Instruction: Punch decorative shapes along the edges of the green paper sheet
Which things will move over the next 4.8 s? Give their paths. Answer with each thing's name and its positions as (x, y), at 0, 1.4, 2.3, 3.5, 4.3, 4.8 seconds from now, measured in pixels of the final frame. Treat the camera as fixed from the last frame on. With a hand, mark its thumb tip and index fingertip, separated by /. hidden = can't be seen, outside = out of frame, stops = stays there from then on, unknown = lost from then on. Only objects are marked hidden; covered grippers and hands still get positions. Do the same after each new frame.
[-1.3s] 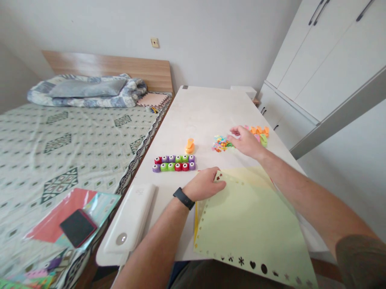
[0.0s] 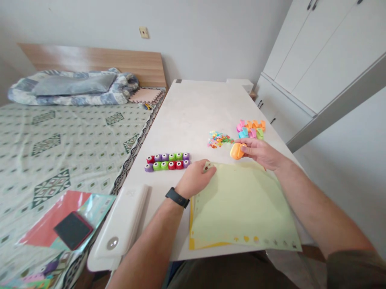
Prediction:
light green paper sheet: (241, 205) (244, 201) (243, 200) (244, 198) (243, 196) (241, 197)
orange craft punch: (238, 151) (244, 158) (244, 157) (244, 156) (242, 162) (241, 164)
right hand: (242, 148)/(236, 143) (246, 156)/(240, 151) (248, 153)/(242, 150) (248, 153)/(242, 149) (246, 161)/(238, 155) (243, 166)/(236, 157)

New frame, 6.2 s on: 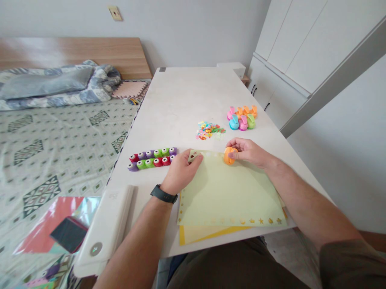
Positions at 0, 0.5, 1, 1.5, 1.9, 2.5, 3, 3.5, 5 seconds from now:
light green paper sheet: (229, 189) (229, 189) (229, 190) (230, 192) (234, 197) (238, 206) stops
orange craft punch: (230, 156) (230, 156) (230, 156) (231, 149) (233, 142) (232, 149) (232, 151) (230, 151) (232, 140)
left hand: (203, 157)/(199, 163) (203, 157)/(199, 163) (203, 158)/(198, 164) (203, 158)/(199, 165) (206, 164)/(201, 169) (210, 175)/(209, 177) (216, 195)/(218, 192) (216, 199)/(221, 197) (216, 195)/(218, 191)
right hand: (229, 156)/(227, 149) (228, 156)/(227, 149) (227, 155)/(228, 149) (231, 145)/(231, 142) (237, 134)/(234, 139) (235, 137)/(231, 145) (235, 138)/(230, 148) (233, 140)/(229, 147) (240, 130)/(230, 139)

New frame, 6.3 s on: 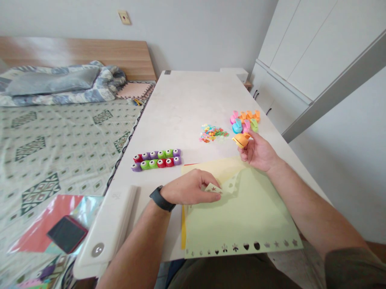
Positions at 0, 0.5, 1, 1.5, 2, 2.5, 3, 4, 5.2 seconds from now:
orange craft punch: (242, 140) (237, 141) (239, 140) (246, 135) (255, 132) (262, 130) (261, 129) (260, 126) hidden
left hand: (222, 199)/(223, 193) (222, 198)/(223, 193) (221, 198)/(223, 193) (220, 189)/(219, 185) (217, 185)/(214, 185) stops
right hand: (247, 131)/(239, 142) (245, 133)/(237, 138) (246, 132)/(239, 136) (254, 126)/(246, 132) unknown

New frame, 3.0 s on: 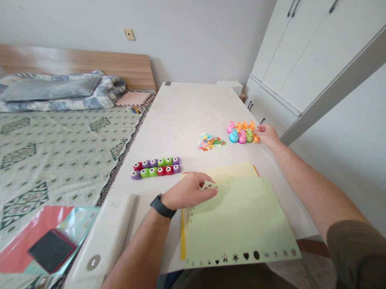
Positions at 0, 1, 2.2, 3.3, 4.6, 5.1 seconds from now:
right hand: (253, 131)/(257, 128) (249, 138)/(253, 127) (236, 142)/(239, 128) (235, 140)/(241, 128) (247, 141)/(255, 129) (253, 140)/(257, 130)

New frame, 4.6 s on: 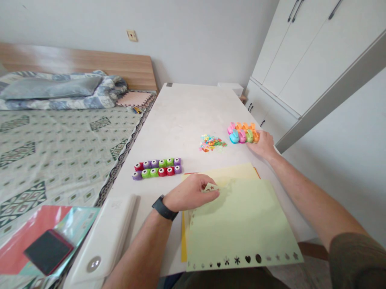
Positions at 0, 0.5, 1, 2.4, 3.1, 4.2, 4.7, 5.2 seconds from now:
light green paper sheet: (242, 222) (242, 222) (242, 221) (243, 225) (239, 221) (233, 222) (231, 222) (228, 221)
small red craft punch: (139, 167) (139, 167) (139, 167) (139, 167) (139, 167) (139, 167) (136, 168) (139, 152)
left hand: (219, 194)/(216, 195) (219, 193)/(215, 195) (219, 193)/(216, 195) (215, 187)/(208, 193) (212, 182)/(204, 187) (209, 181)/(210, 180) unknown
right hand: (248, 143)/(256, 132) (254, 142)/(258, 132) (255, 140)/(260, 132) (254, 142)/(258, 132) (240, 173)/(237, 164) (174, 161)/(174, 155) (135, 172)/(138, 168) (138, 152)/(141, 150)

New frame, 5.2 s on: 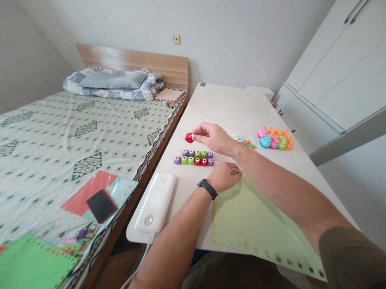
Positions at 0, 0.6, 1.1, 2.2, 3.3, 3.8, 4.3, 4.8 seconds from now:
light green paper sheet: (261, 217) (264, 205) (267, 204) (270, 202) (268, 201) (265, 201) (261, 200) (259, 201)
small red craft punch: (189, 138) (267, 164) (268, 167) (265, 164) (265, 164) (265, 165) (267, 167) (266, 170)
left hand: (241, 174)/(242, 174) (242, 167)/(239, 170) (245, 166)/(240, 169) (246, 164)/(241, 168) stops
right hand: (191, 138)/(192, 137) (270, 169)/(263, 159) (271, 172)/(264, 164) (268, 171)/(262, 161) (268, 171)/(262, 161) (268, 171)/(262, 162) (269, 173)/(262, 164) (269, 178)/(262, 169)

